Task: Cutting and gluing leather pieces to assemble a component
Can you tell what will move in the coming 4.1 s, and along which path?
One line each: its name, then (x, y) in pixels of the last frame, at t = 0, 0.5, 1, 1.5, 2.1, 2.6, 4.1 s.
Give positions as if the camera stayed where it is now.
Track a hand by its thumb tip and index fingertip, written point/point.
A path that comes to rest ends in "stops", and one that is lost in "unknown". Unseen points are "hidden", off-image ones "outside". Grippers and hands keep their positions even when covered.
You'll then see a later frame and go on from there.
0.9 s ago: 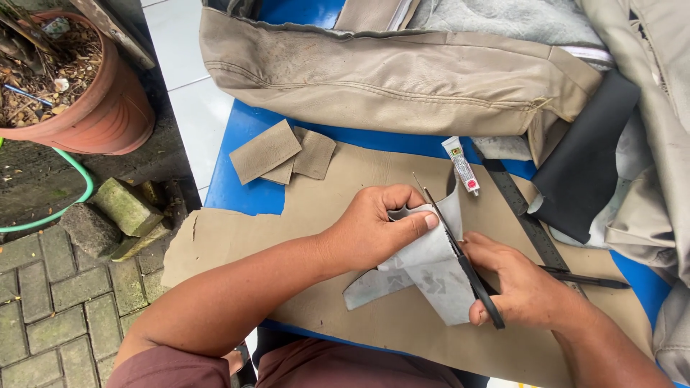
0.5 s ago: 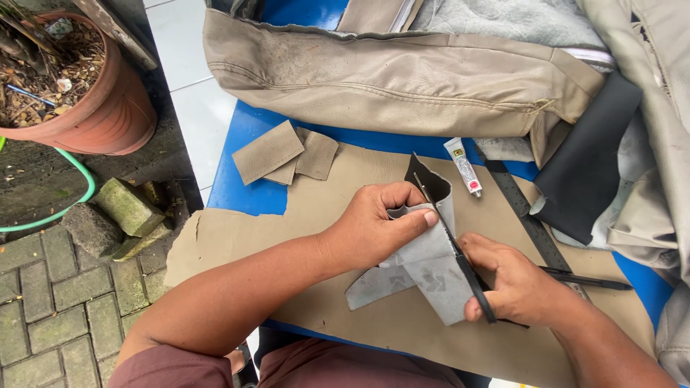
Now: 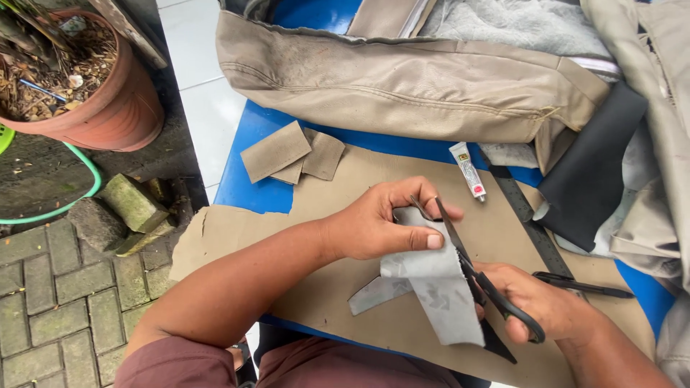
black-handled scissors: (470, 269) (475, 273) (468, 279) (484, 268) (480, 269) (480, 271) (544, 170)
black leather piece with grey backing and narrow tail: (429, 275) (435, 278) (431, 291) (440, 283) (441, 283) (442, 289) (377, 129)
wide black leather piece with grey backing: (494, 338) (494, 338) (494, 338) (494, 338) hidden hidden (413, 203)
left hand: (439, 244)/(431, 219) (447, 251)/(448, 242) (445, 259)/(440, 250) (452, 243)/(440, 249) (454, 250)/(445, 254) (455, 256)/(445, 258) (348, 109)/(343, 112)
right hand: (516, 324)/(483, 313) (510, 333)/(435, 298) (495, 338)/(453, 317) (534, 326)/(448, 308) (525, 328)/(429, 298) (523, 327)/(423, 288) (465, 253)/(469, 218)

